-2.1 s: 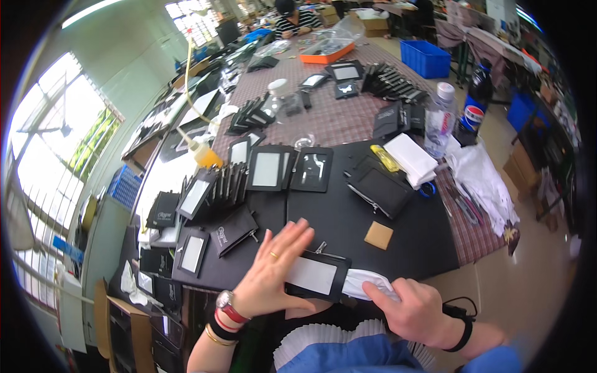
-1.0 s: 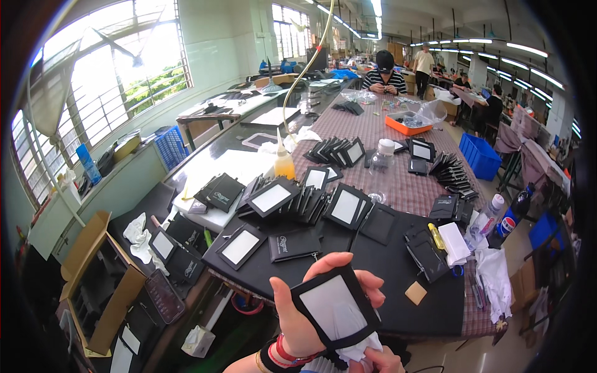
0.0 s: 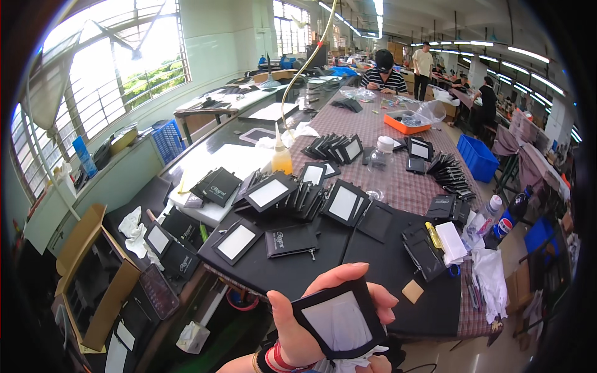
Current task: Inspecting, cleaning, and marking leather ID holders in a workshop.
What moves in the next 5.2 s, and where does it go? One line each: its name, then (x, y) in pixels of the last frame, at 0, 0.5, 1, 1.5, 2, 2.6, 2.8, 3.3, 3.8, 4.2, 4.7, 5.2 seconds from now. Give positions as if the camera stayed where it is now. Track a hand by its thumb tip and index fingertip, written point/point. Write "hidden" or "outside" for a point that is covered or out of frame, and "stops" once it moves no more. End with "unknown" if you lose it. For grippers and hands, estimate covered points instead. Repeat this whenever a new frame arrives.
black leather ID holder: (339, 320) (345, 324) (339, 318) (334, 320) (334, 324) (334, 324) (332, 321) (327, 312) (309, 297) (307, 293) (292, 280) (297, 283)
white cloth with flat metal tool: (356, 361) (356, 363) (354, 362) (348, 363) (352, 366) (348, 368) (351, 365) (347, 363) (347, 354) (348, 354) (360, 345) (461, 321)
left hand: (255, 288)/(352, 260) (263, 297)/(374, 266) (260, 283)/(355, 255) (257, 293)/(353, 260) (256, 298)/(349, 260) (256, 296)/(342, 263) (251, 293)/(339, 258) (249, 277)/(336, 247) (237, 261)/(312, 231) (236, 257)/(309, 226) (229, 250)/(287, 219) (270, 258)/(302, 246)
right hand: (359, 360)/outside (365, 359)/(339, 372) (359, 360)/outside (360, 356)/outside (358, 364)/outside (360, 362)/outside (362, 363)/outside (359, 367)/outside (359, 371)/outside (362, 372)/outside (378, 364)/outside (456, 342)/(462, 341)

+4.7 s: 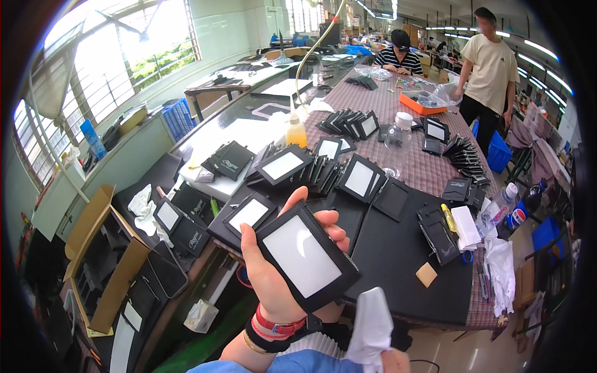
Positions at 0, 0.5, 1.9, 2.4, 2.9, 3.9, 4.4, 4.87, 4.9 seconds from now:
black leather ID holder: (306, 256) (309, 261) (372, 302) (377, 307) (316, 298) (375, 293) (378, 288) (379, 304) (379, 304)
white cloth with flat metal tool: (371, 328) (469, 311) (460, 290) stops
left hand: (239, 225)/(301, 192) (282, 234)/(316, 221) (358, 291)/(371, 292) (354, 296)/(365, 297) (343, 300)/(329, 307) (345, 284)/(363, 281) (349, 288)/(361, 280) (371, 285)/(378, 278) (371, 285)/(378, 277)
right hand: (388, 350)/(368, 365) (464, 332)/(470, 331) (409, 287)/(397, 301) (411, 282)/(400, 297) (424, 280)/(410, 295) unknown

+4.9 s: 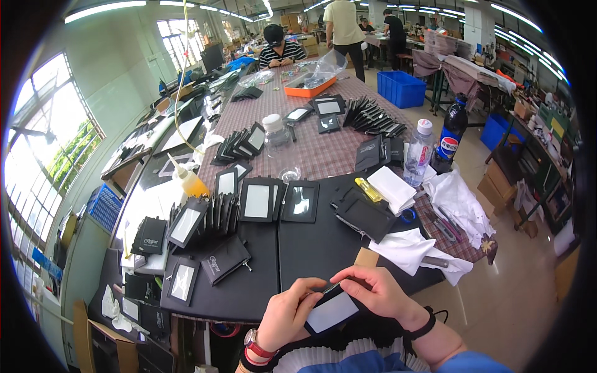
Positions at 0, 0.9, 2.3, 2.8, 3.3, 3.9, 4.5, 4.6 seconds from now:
black leather ID holder: (332, 310) (325, 313) (330, 324) (340, 368) (321, 351) (333, 361) stops
left hand: (315, 296)/(319, 285) (309, 293)/(315, 292) (324, 336)/(325, 320) (335, 367)/(336, 364) (315, 351)/(318, 347) (321, 353)/(330, 355) (323, 355)/(326, 360) (323, 355)/(327, 360)
right hand: (344, 285)/(336, 281) (347, 287)/(340, 287) (336, 324)/(339, 316) (341, 363)/(342, 361) (323, 346)/(324, 343) (332, 350)/(332, 350) stops

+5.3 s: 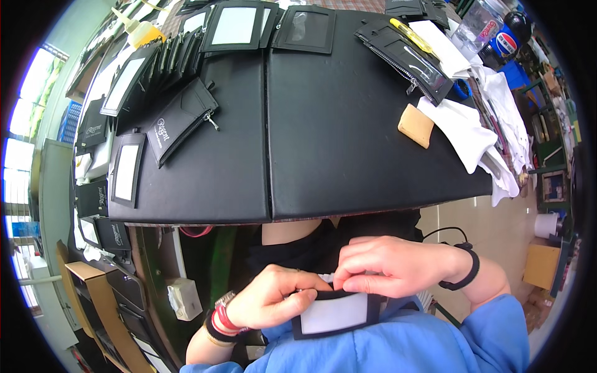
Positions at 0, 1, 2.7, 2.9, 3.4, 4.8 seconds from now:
black leather ID holder: (336, 312) (342, 340) (349, 331) (352, 325) (352, 308) (419, 232)
yellow lighter: (411, 35) (411, 35) (411, 35) (411, 35) (411, 35) (536, 198)
left hand: (311, 294)/(327, 289) (271, 285)/(330, 325) (287, 265)/(328, 302) (299, 268)/(338, 297) (302, 249)/(338, 287) (394, 268)/(406, 246)
right hand: (348, 288)/(341, 287) (352, 315)/(350, 312) (345, 312)/(358, 303) (349, 309)/(358, 303) (349, 296)/(359, 290) (536, 210)/(524, 203)

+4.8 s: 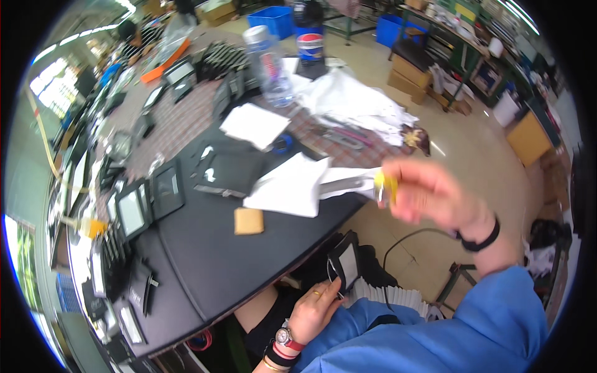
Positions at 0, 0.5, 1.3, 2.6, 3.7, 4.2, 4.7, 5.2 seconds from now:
black leather ID holder: (345, 263) (366, 227) (363, 229) (365, 280) (329, 336) hidden hidden hidden
yellow lighter: (385, 186) (379, 252) (369, 249) (396, 236) (328, 303) (325, 315) (322, 321) (322, 319)
left hand: (344, 301)/(337, 282) (356, 250)/(359, 243) (352, 250)/(356, 243) (337, 301)/(341, 290) (280, 305)/(324, 327) (289, 307)/(324, 318) (297, 310)/(321, 317) (296, 311)/(326, 324)
right hand: (398, 194)/(384, 196) (385, 236)/(381, 269) (367, 239)/(372, 262) (384, 246)/(389, 239) (331, 325)/(333, 314) (331, 330)/(322, 322) (327, 334)/(318, 327) (327, 334)/(319, 326)

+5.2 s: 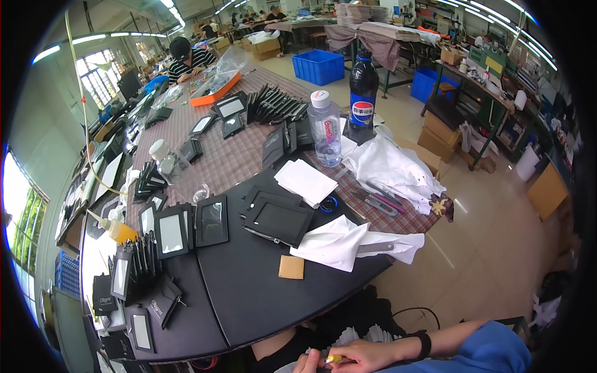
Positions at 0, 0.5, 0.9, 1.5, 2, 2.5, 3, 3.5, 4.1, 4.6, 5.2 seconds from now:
black leather ID holder: hidden (328, 372) outside outside outside outside outside (334, 372) (327, 371) (329, 359) (358, 312)
yellow lighter: (335, 358) (342, 359) (341, 358) (331, 359) (341, 356) (331, 359) (330, 355) (347, 321) (355, 321) (359, 310) (378, 309)
left hand: (312, 349)/(336, 363) (309, 350)/(335, 366) (307, 351)/(332, 367) (308, 348)/(332, 362) (312, 350)/(333, 364) (311, 350)/(333, 359) (305, 349)/(331, 360) (285, 347)/(324, 371) (274, 349)/(316, 372) (293, 352)/(317, 363) (352, 333)/(351, 319)
right hand: (338, 372)/(332, 364) (342, 371)/(338, 364) (340, 371)/(340, 365) (330, 372)/(330, 364) (342, 370)/(339, 361) (334, 371)/(333, 364) (330, 369)/(330, 361) (337, 338)/(341, 335) (344, 342)/(349, 335) (351, 318)/(351, 321) (382, 296)/(374, 320)

